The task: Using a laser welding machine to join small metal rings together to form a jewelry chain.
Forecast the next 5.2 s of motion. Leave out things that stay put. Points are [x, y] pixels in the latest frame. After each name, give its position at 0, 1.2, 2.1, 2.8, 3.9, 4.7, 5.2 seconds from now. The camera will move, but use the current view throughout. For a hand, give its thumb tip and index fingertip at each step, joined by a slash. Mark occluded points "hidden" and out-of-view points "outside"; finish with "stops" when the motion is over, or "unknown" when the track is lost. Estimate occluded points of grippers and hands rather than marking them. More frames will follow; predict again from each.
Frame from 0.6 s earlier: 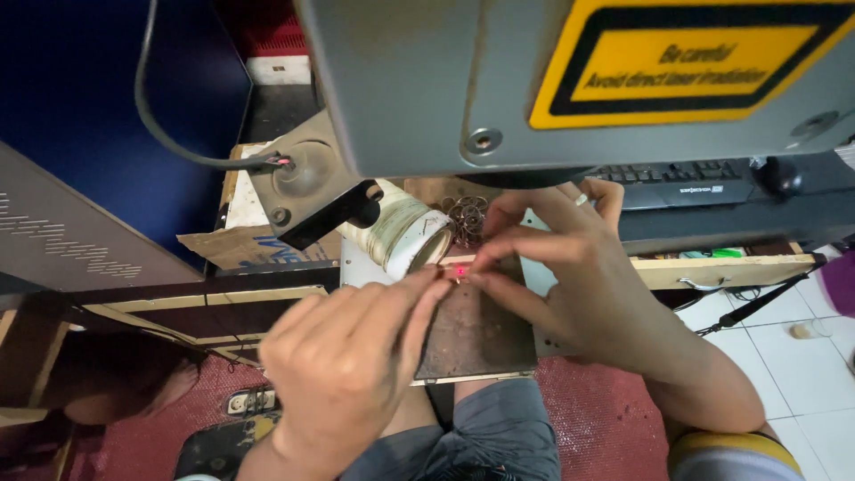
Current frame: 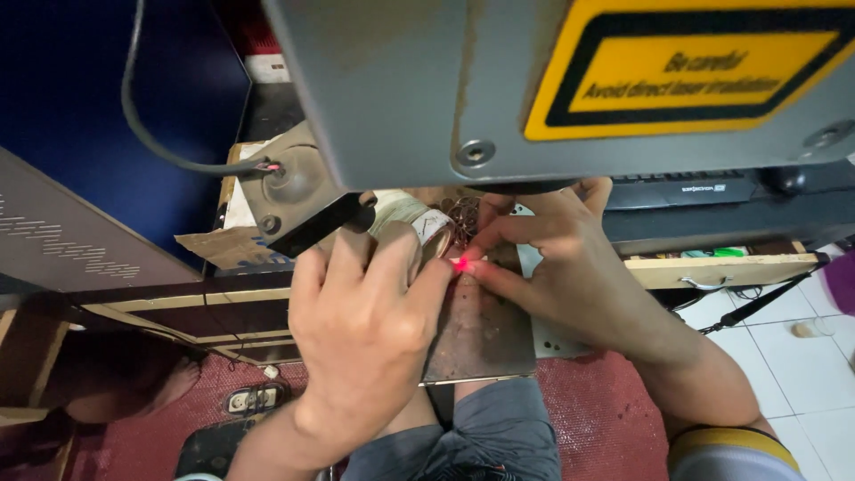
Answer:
small metal ring: [461, 267] [461, 271] [461, 271] [461, 271] [461, 271] [461, 207] hidden
small metal ring: hidden hidden hidden hidden [312, 328] [442, 307] [467, 309]
left hand: [461, 234]/[426, 279] [426, 359]/[390, 277] [330, 335]/[364, 264] [221, 298]/[198, 261] [319, 334]/[288, 333] [442, 314]/[431, 279] [467, 316]/[454, 285]
right hand: [465, 259]/[475, 258] [530, 367]/[515, 234] [584, 302]/[563, 204] [589, 203]/[630, 206] [479, 264]/[474, 251] [465, 200]/[468, 188] [477, 316]/[486, 306]

